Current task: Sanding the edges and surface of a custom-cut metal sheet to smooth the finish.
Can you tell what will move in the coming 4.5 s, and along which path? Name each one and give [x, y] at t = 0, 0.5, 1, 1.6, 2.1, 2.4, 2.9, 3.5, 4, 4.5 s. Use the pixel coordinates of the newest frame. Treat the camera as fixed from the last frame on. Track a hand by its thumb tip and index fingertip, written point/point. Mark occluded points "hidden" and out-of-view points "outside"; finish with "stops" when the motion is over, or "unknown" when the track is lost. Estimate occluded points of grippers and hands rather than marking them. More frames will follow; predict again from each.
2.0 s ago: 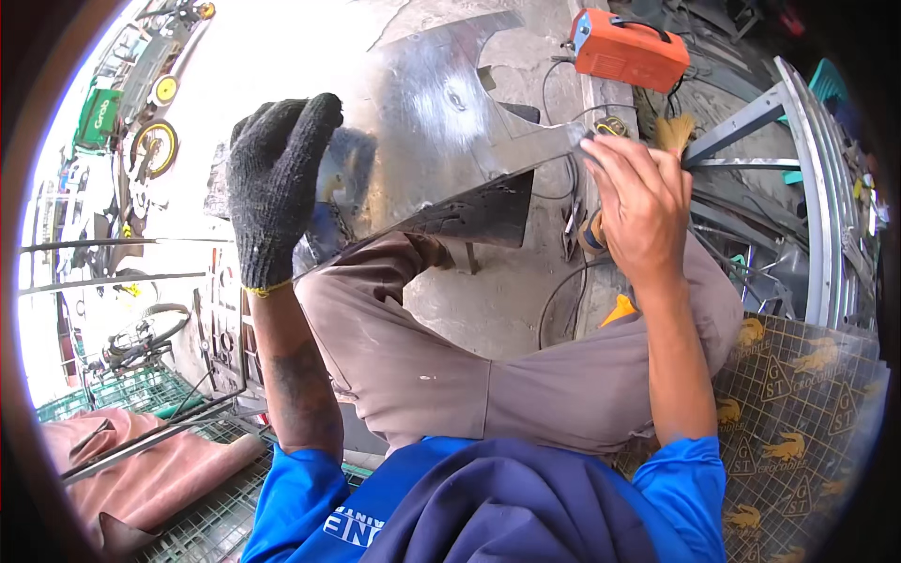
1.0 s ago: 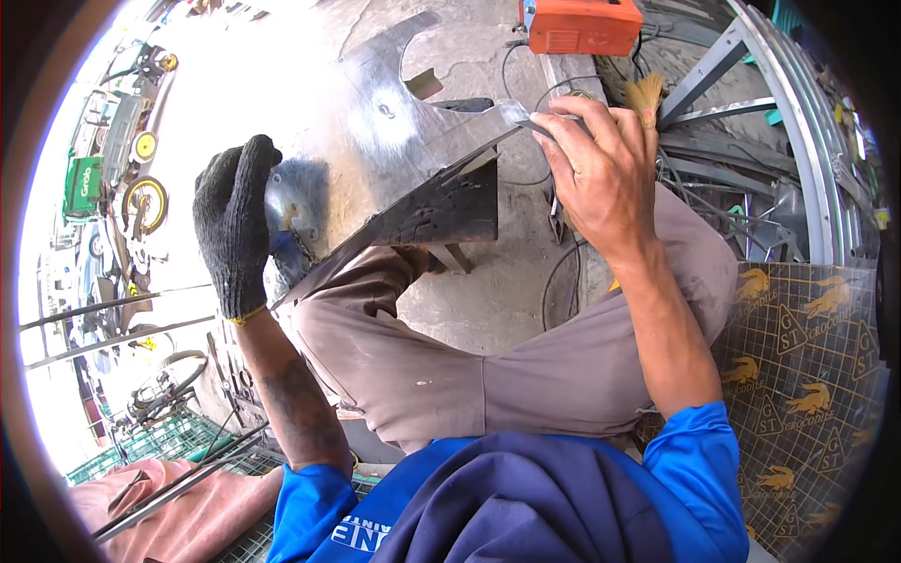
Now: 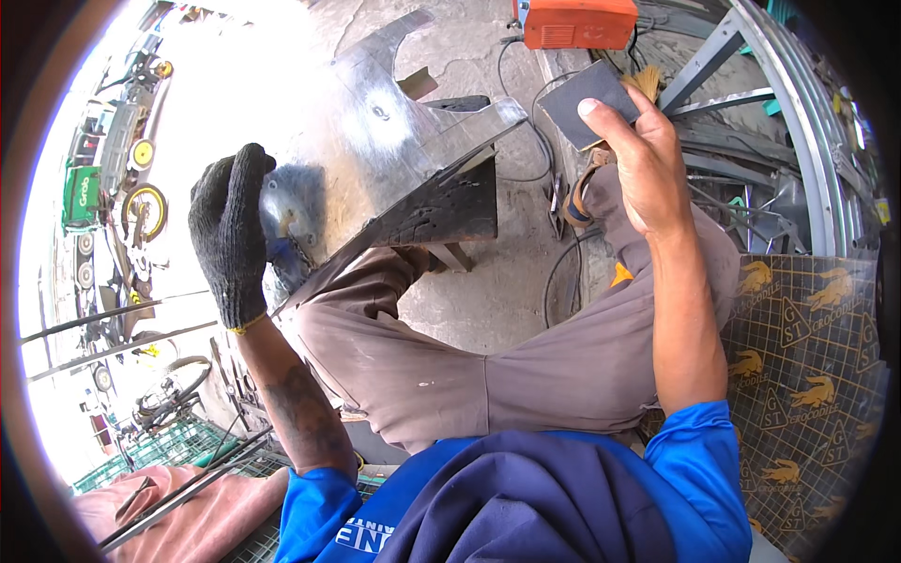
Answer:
dark gray sandpaper piece: [588, 106] [608, 116] [569, 135] [557, 127] [549, 125] [542, 118] [544, 111] [537, 106] stops
left hand: [252, 173]/[257, 155] [255, 162]/[262, 165] [247, 163]/[259, 169] [254, 167]/[264, 170] stops
right hand: [585, 100]/[574, 84] [589, 111]/[584, 95] [532, 152]/[564, 124] [528, 140]/[537, 116] [534, 141]/[537, 122] [537, 131]/[538, 115] [542, 124]/[545, 112] stops

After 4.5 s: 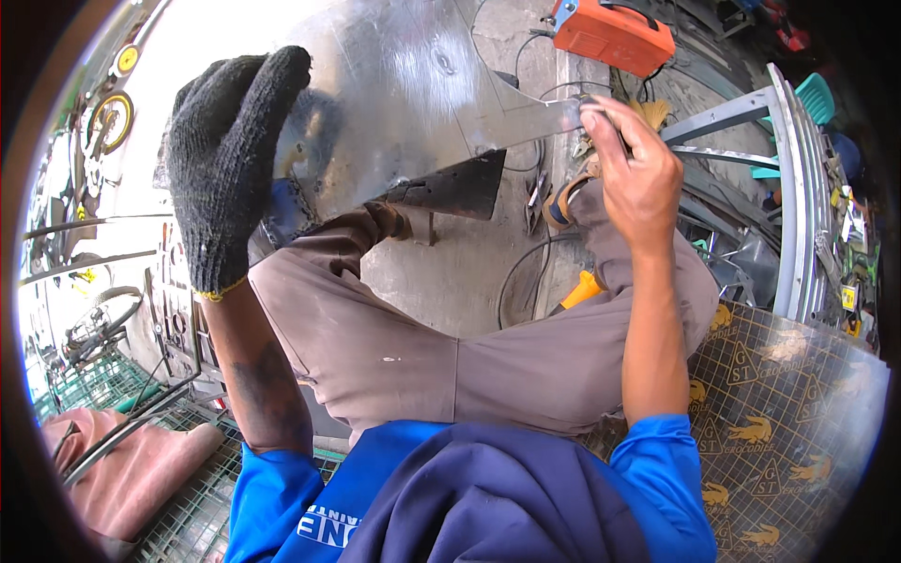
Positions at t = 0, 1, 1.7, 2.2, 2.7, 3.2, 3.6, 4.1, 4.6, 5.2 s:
custom-cut shiny metal sheet: [387, 101] [378, 89] [376, 80] [373, 78] [354, 102] [369, 92] [365, 97] [364, 97] [378, 80] [377, 84]
dark gray sandpaper piece: [590, 108] [604, 114] [491, 125] [459, 129] [428, 123] [437, 133] [419, 145] [432, 147] [504, 127] [488, 140]
left hand: [285, 71]/[283, 75] [282, 97]/[286, 34] [287, 19]/[293, 17] [300, 21]/[304, 30] [266, 48]/[268, 64] [280, 56]/[277, 72] [277, 78]/[276, 87] [274, 84]/[273, 90] [299, 47]/[289, 62] [308, 47]/[299, 63]
right hand: [591, 124]/[594, 115] [597, 120]/[598, 98] [471, 142]/[482, 93] [444, 156]/[445, 99] [409, 149]/[421, 98] [420, 155]/[424, 120] [409, 174]/[403, 133] [424, 176]/[422, 127] [506, 145]/[501, 114] [489, 165]/[481, 134]

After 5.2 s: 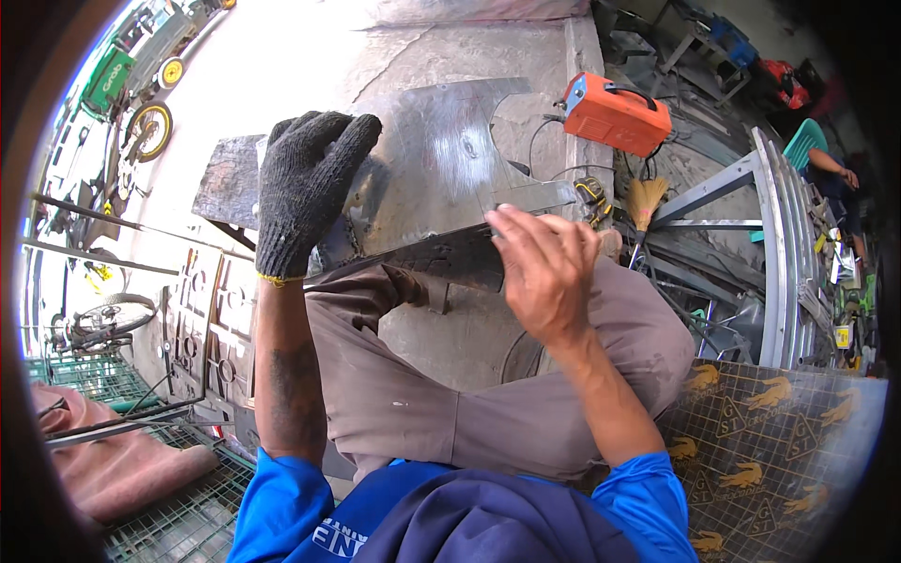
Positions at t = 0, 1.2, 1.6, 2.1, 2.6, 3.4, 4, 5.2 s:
left hand: [371, 133]/[359, 142] [376, 139]/[359, 142] [380, 135]/[363, 138] [374, 137]/[356, 139] [384, 134]/[365, 137] [372, 142]/[357, 146] [372, 159]/[353, 157] [360, 154]/[350, 167]
right hand: [501, 245]/[497, 220] [506, 251]/[500, 230] [503, 254]/[497, 234] [489, 254]/[481, 235] [496, 251]/[489, 234] [489, 241]/[483, 222] [490, 242]/[485, 219] [498, 235]/[501, 220]

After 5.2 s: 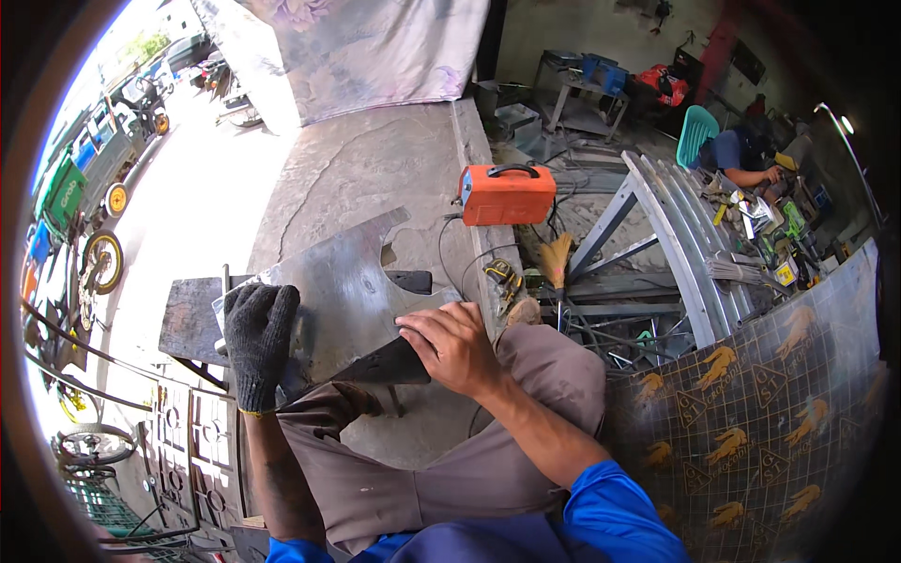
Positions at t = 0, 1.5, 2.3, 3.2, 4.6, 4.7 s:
dark gray sandpaper piece: [411, 329] [498, 270] [501, 271] [462, 291] [456, 291] [455, 291]
left hand: [290, 295]/[285, 305] [282, 290]/[280, 297] [286, 306]/[280, 311] [285, 279]/[284, 283] [284, 296]/[283, 294] [284, 298]/[283, 294]
right hand: [405, 335]/[404, 323] [504, 252]/[491, 261] [493, 267]/[493, 262] [458, 299]/[457, 278] stops

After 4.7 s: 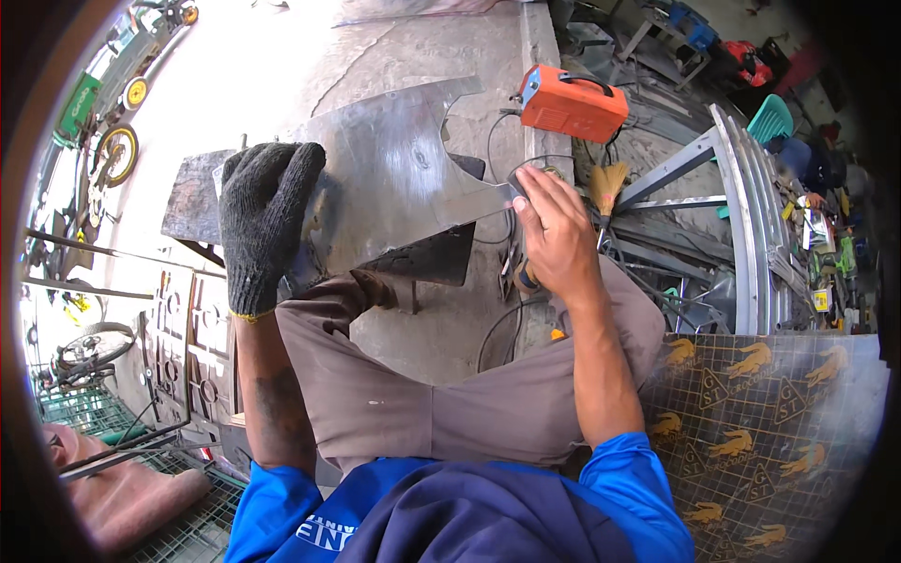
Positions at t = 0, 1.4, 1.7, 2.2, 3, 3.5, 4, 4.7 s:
dark gray sandpaper piece: [521, 186] [444, 185] [464, 192] [447, 187] [466, 179] [486, 224] [466, 179] [481, 215]
left hand: [306, 163]/[306, 160] [321, 177]/[308, 177] [328, 179]/[312, 179] [328, 180]/[313, 177] [324, 170]/[315, 168] [335, 160]/[320, 162] stops
right hand: [519, 204]/[521, 175] [435, 217]/[453, 170] [448, 224]/[468, 179] [410, 236]/[464, 170] [433, 237]/[473, 171] [450, 261]/[482, 197] [433, 226]/[468, 164] [442, 249]/[476, 189]

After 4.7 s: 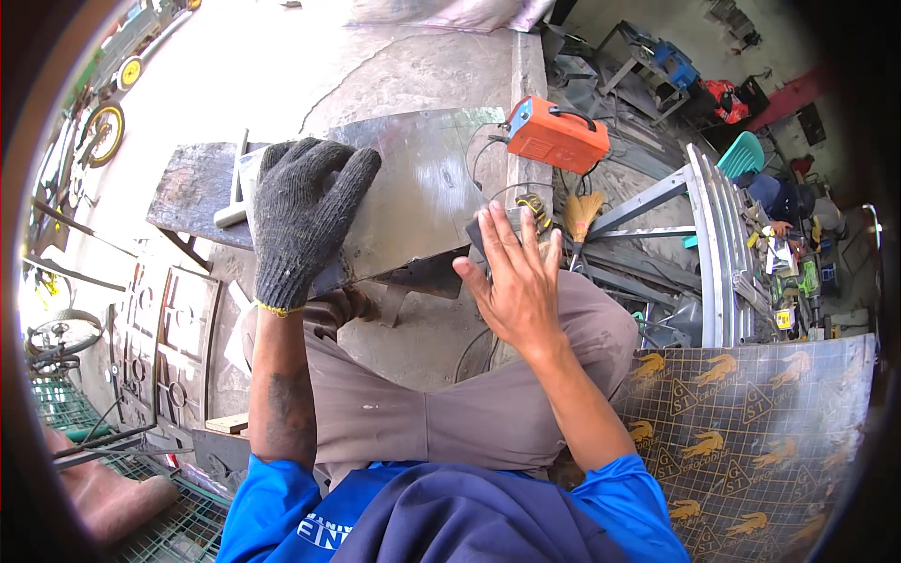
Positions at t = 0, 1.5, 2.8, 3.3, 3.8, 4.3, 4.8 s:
dark gray sandpaper piece: [489, 232] [439, 247] [500, 233] [509, 237] [440, 246] [498, 228] [452, 243]
left hand: [372, 163]/[353, 163] [356, 168]/[345, 167] [364, 169]/[348, 169] [366, 168]/[347, 168] [361, 169]/[346, 165] [345, 167]/[342, 160] [345, 168]/[341, 165]
right hand: [452, 260]/[484, 209] [418, 287]/[459, 220] [457, 260]/[507, 213] [451, 267]/[504, 218] [403, 292]/[457, 232] [441, 271]/[493, 211] [417, 292]/[467, 223]

